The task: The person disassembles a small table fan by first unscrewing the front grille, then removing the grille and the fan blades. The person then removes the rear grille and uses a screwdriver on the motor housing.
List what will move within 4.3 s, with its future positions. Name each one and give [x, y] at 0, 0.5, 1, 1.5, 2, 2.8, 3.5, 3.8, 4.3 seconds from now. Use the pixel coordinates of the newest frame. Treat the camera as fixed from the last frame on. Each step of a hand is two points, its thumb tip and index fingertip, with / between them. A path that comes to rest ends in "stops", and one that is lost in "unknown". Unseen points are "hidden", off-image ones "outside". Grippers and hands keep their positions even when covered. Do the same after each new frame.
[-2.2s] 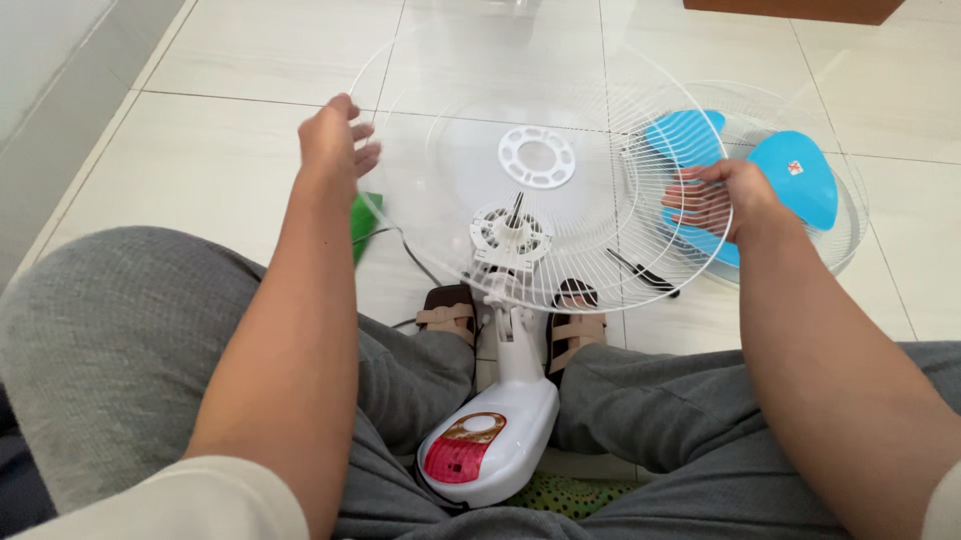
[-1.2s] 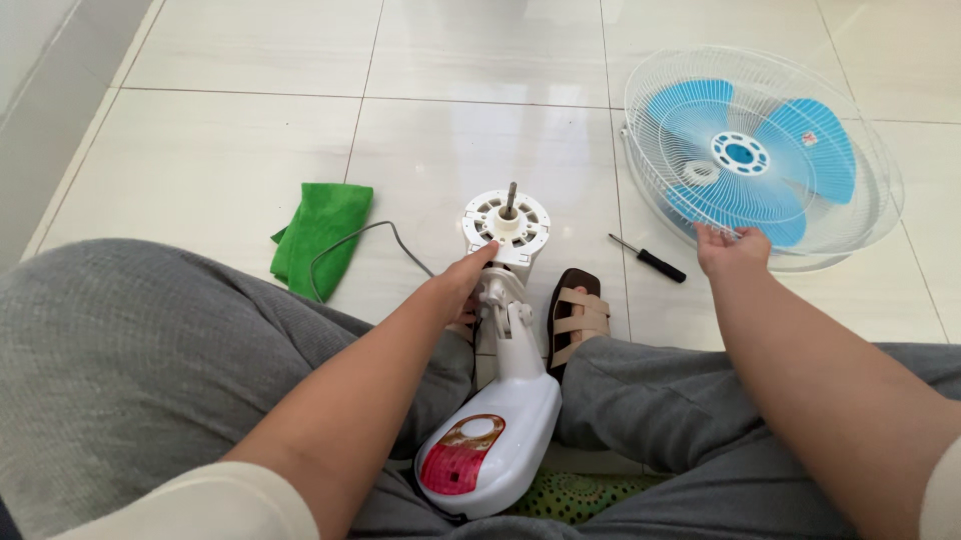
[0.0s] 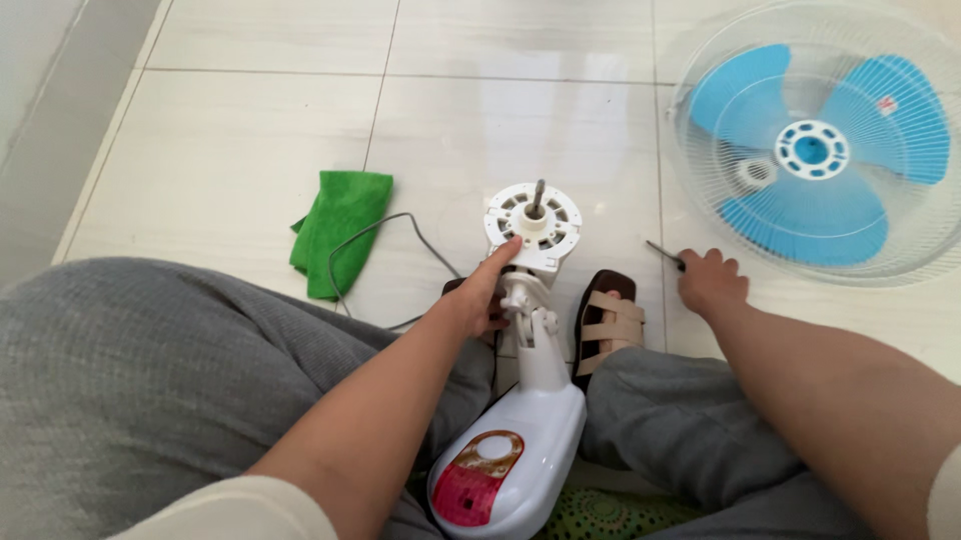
black-handled screwdriver: [680, 264] [652, 241] [581, 270] [601, 258] [627, 269] [640, 234] [624, 245] [626, 248] [625, 285]
white fan body with motor: [533, 333] [534, 339] [534, 342] [539, 347] [546, 391] [548, 398] [536, 387] [540, 382] [529, 380]
left hand: [516, 240]/[510, 263] [502, 231]/[504, 266] [505, 237]/[499, 234] [518, 241]/[511, 222] [523, 268]/[512, 242] [530, 318]/[501, 273] [503, 288]/[479, 250] [512, 213]/[514, 200] [552, 193]/[557, 208]
right hand: [686, 281]/[682, 258] [635, 242]/[648, 235] [566, 230]/[555, 241] [597, 226]/[578, 236] [635, 229]/[610, 237] [637, 213]/[626, 229] [621, 226]/[606, 233] [623, 228]/[606, 238] [630, 285]/[618, 274]

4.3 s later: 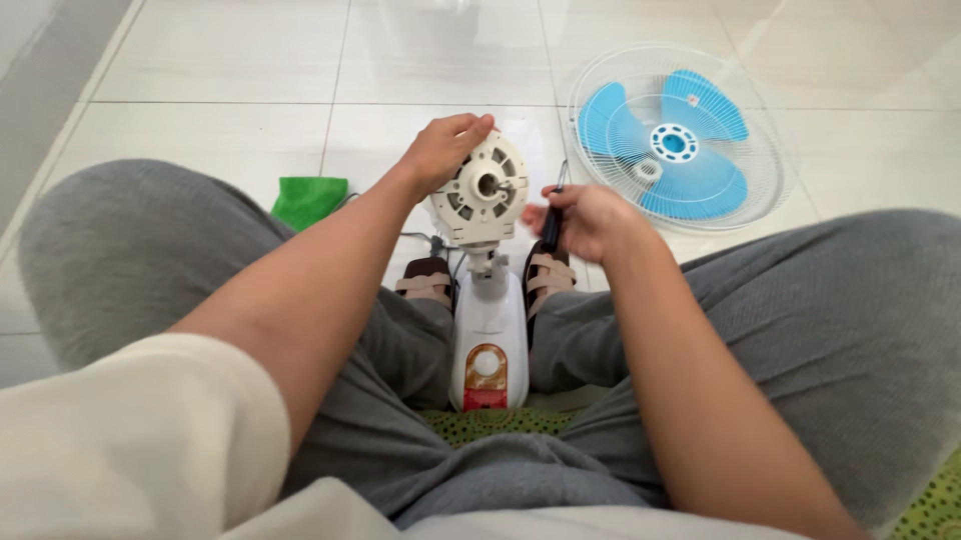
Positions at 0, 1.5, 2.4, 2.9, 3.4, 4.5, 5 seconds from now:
black-handled screwdriver: [554, 213] [547, 197] [547, 195] [539, 189] [538, 187] [550, 192] [546, 187]
left hand: [491, 119]/[496, 142] [492, 143]/[495, 141] [494, 147]/[497, 142] [495, 144]/[496, 143] [493, 143]/[495, 142] [478, 135]/[497, 141] [480, 132]/[498, 140]
right hand: [556, 195]/[546, 191] [545, 186]/[529, 204] [536, 196]/[533, 211] [542, 204]/[546, 204] [552, 211]/[547, 198] [538, 185]/[539, 196] [554, 194]/[558, 183]

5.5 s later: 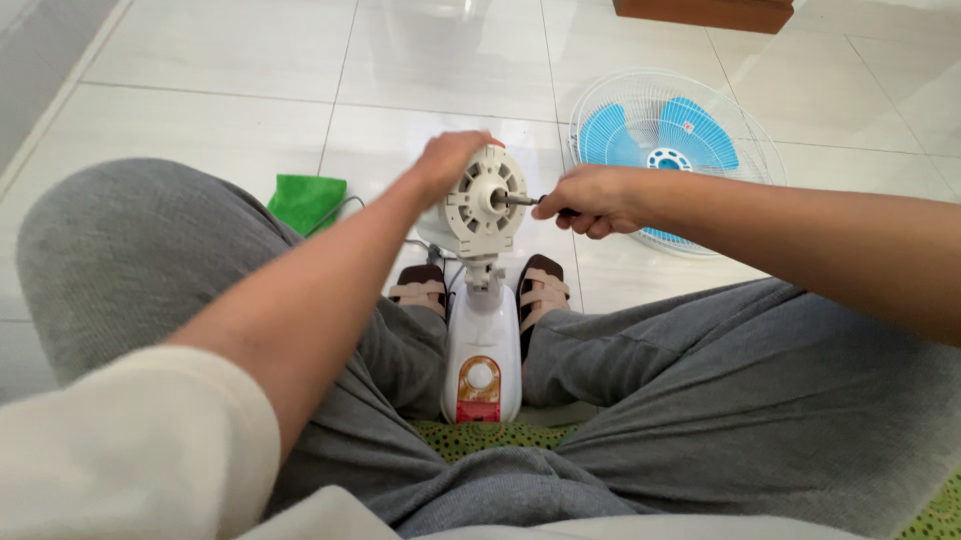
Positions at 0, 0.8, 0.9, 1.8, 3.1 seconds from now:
black-handled screwdriver: [550, 206] [542, 201] [544, 203] [536, 241] [520, 233]
right hand: [539, 206]/[552, 218] [539, 221]/[550, 216] [535, 219]/[550, 217] [538, 257]/[526, 253] [522, 245]/[547, 247]

